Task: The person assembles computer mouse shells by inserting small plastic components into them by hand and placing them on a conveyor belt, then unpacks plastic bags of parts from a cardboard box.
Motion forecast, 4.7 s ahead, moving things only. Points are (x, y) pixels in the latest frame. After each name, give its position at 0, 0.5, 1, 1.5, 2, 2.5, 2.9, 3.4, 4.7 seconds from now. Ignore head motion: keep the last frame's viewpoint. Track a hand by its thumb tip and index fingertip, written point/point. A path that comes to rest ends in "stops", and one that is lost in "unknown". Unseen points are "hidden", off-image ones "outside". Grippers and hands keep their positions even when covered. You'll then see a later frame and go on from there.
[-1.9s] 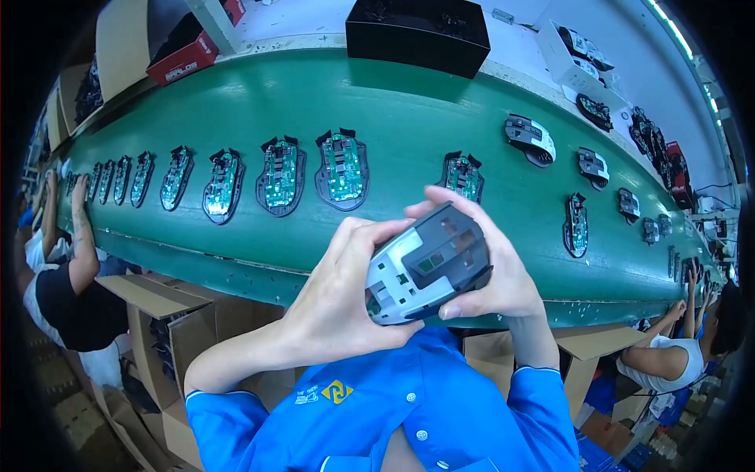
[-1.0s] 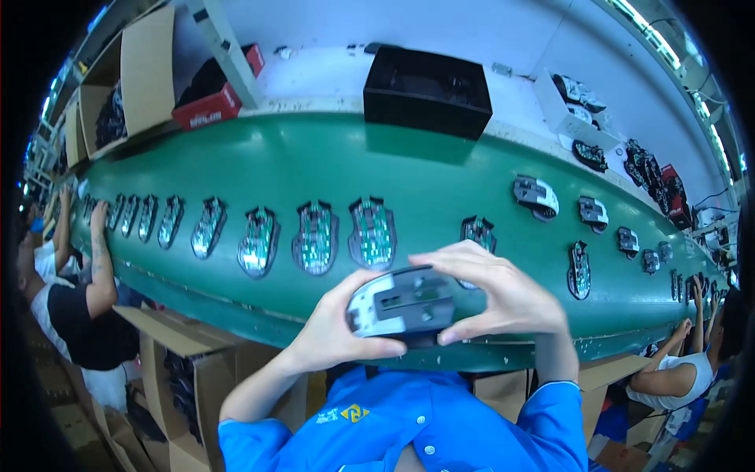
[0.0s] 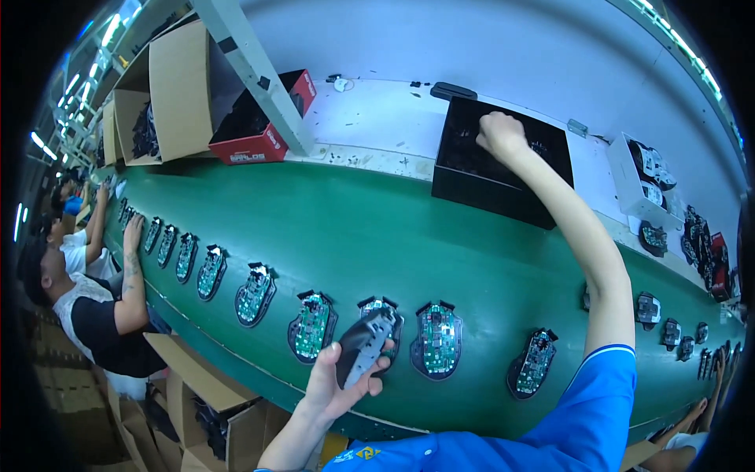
grey and white mouse shell: (365, 347) (372, 348) (389, 365) (366, 354) (375, 367) (385, 383) (396, 404) (403, 429) (403, 427)
small black plastic button insert: hidden hidden hidden hidden (526, 167) (490, 320) (444, 410) (399, 447) (398, 429)
left hand: (331, 341)/(378, 331) (332, 343)/(380, 334) (352, 358)/(397, 352) (324, 345)/(380, 342) (331, 350)/(391, 358) (342, 366)/(402, 374) (354, 398)/(414, 404) (377, 427)/(425, 427) (398, 432)/(408, 400)
right hand: (484, 139)/(490, 133) (516, 141)/(514, 134) (494, 169)/(496, 163) (502, 145)/(500, 137) (538, 152)/(525, 150) (489, 314)/(477, 301) (454, 425)/(441, 400) (426, 449)/(407, 440) (436, 439)/(413, 433)

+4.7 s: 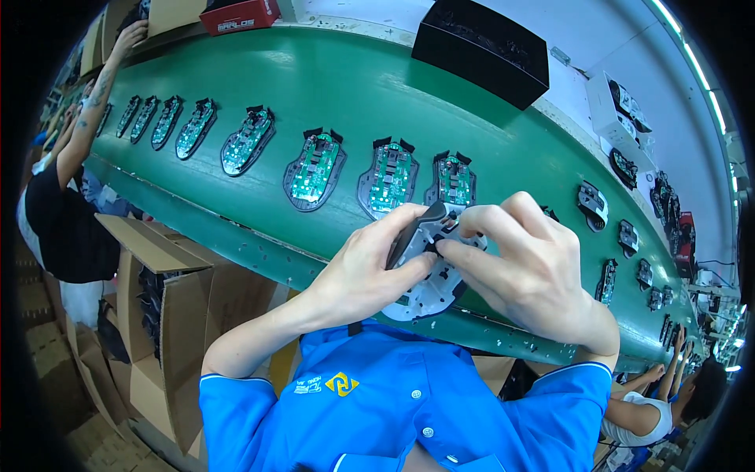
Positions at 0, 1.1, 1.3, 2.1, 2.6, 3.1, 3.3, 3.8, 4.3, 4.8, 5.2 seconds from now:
grey and white mouse shell: (427, 262) (422, 210) (418, 210) (433, 199) (521, 152) (535, 148) stops
small black plastic button insert: (434, 245) (422, 196) (420, 195) (423, 188) hidden hidden hidden hidden hidden hidden hidden
left hand: (429, 259)/(437, 218) (409, 200)/(412, 168) (408, 198)/(411, 163) (405, 224)/(395, 139) (343, 202)/(308, 120) (260, 200)/(248, 166) (268, 209)/(263, 182) (255, 207)/(262, 192) (241, 210)/(247, 198) (240, 202)/(246, 193) (245, 192)/(252, 185)
right hand: (477, 261)/(458, 241) (430, 231)/(454, 136) (426, 228)/(461, 130) (432, 214)/(460, 123) (530, 158)/(516, 102) (568, 181)/(563, 149) (569, 268)/(559, 242) (552, 384)/(549, 382) (497, 459)/(496, 452) (502, 352)/(513, 351) (484, 372)/(492, 372)

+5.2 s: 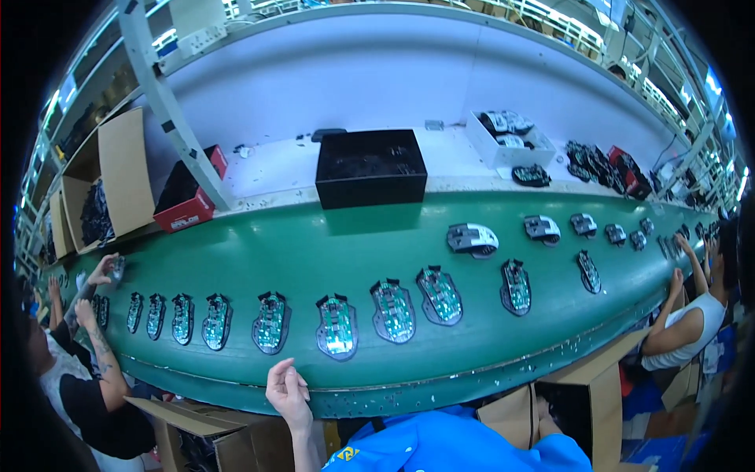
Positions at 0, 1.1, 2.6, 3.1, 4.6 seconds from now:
grey and white mouse shell: (116, 269) (210, 232) (337, 341) (324, 339) (352, 364)
curved black mouse side panel: hidden (630, 279) (363, 326) (397, 349) (392, 372)
left hand: (290, 367)/(291, 360) (227, 238)/(198, 227) (357, 373)/(325, 303) (350, 354)/(331, 313) (384, 398)/(337, 330)
right hand: (528, 395)/(533, 391) (627, 284)/(628, 269) (385, 297)/(366, 301) (412, 321)/(402, 317) (403, 362)/(405, 339)

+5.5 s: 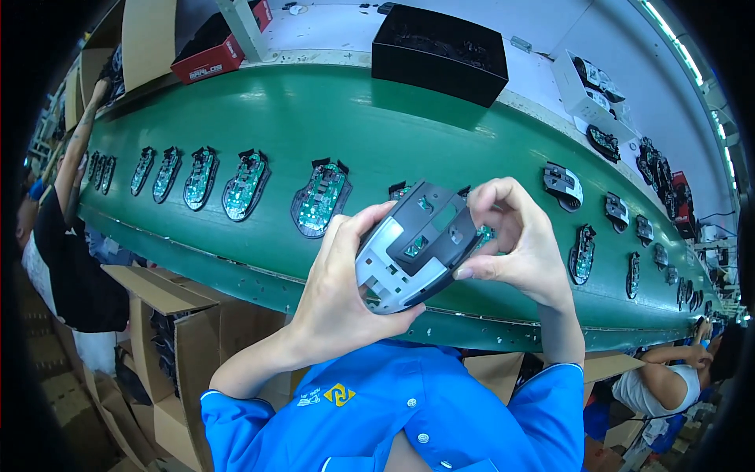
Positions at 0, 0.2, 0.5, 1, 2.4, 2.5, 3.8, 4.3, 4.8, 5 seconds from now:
grey and white mouse shell: (415, 247) (433, 261) (428, 269) (416, 257) (344, 214) (357, 231) (371, 247) (357, 232) (337, 217) (344, 229)
curved black mouse side panel: (434, 284) (453, 296) (450, 304) hidden hidden hidden hidden hidden hidden hidden
small black plastic button insert: hidden hidden hidden hidden (351, 211) (357, 225) (365, 232) (350, 220) (335, 206) (335, 214)
left hand: (411, 310)/(381, 202) (421, 316)/(408, 214) (412, 316)/(411, 224) (415, 313)/(398, 220) (306, 191)/(371, 203) (327, 215)/(380, 216) (361, 244)/(359, 203) (343, 231)/(343, 190) (324, 211)/(321, 180) (327, 223)/(321, 185)
right hand: (454, 274)/(462, 197) (449, 313)/(433, 175) (447, 314)/(428, 200) (419, 306)/(416, 203) (378, 209)/(376, 186) (384, 233)/(381, 212) (383, 249)/(372, 180) (362, 238)/(344, 179) (358, 245)/(372, 143) (361, 240)/(375, 146)

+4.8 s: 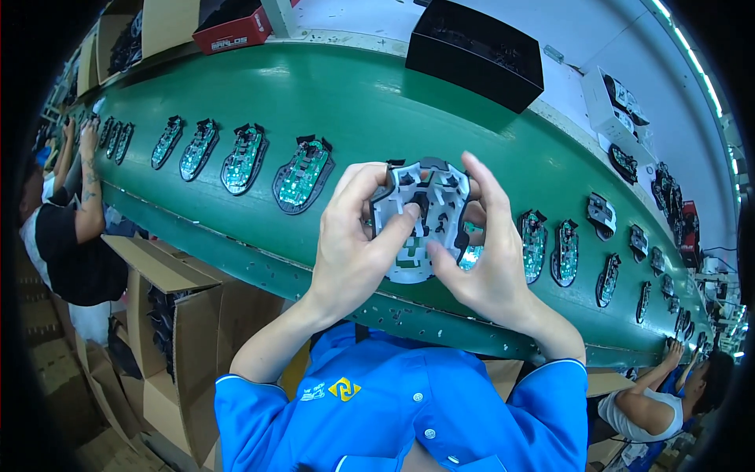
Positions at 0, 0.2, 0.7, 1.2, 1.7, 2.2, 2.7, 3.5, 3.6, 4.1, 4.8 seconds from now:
grey and white mouse shell: (420, 219) (427, 232) (439, 236) (442, 225) (440, 221) (554, 143) (546, 165) stops
small black plastic button insert: (421, 209) (422, 217) (434, 226) (435, 215) (432, 213) hidden hidden hidden hidden hidden hidden
large cardboard box of black plastic parts: (175, 333) (175, 333) (175, 333) (175, 333) (175, 333) (175, 333) (175, 333) (156, 355) (158, 363) (154, 358) (122, 334)
left hand: (410, 213)/(407, 181) (415, 225)/(409, 187) (413, 255)/(403, 185) (416, 244)/(412, 166) (412, 242)/(407, 165) (273, 231)/(248, 179) (196, 279)/(184, 252) (273, 375)/(234, 356) (275, 375)/(237, 353) (240, 371)/(229, 360) (185, 340)/(181, 334)
right hand: (435, 247)/(466, 156) (436, 242)/(471, 162) (436, 247)/(470, 174) (437, 239)/(474, 168) (432, 237)/(476, 163) (561, 162)/(557, 118) (560, 179)/(555, 134) (259, 310)/(234, 316) (242, 333)/(222, 342) (253, 302)/(234, 304) (314, 249)/(283, 244)

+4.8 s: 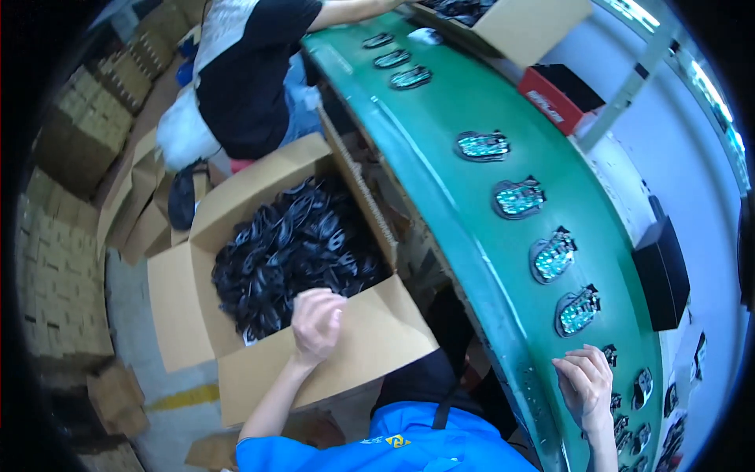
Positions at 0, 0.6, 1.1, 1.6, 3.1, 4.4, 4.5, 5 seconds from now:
grey and white mouse shell: (426, 37) (426, 37) (426, 37) (426, 46) (656, 312) (620, 360) (605, 362) (608, 378)
left hand: (339, 310)/(341, 302) (439, 79)/(424, 62) (419, 51)/(412, 33) (417, 48)/(424, 37) (648, 320)/(648, 289) (614, 353)/(610, 338) (600, 353)/(595, 341) (579, 399)/(598, 351)
right hand: (563, 374)/(560, 361) (540, 420)/(555, 398) (485, 467)/(485, 447) outside/(470, 468) outside outside outside outside

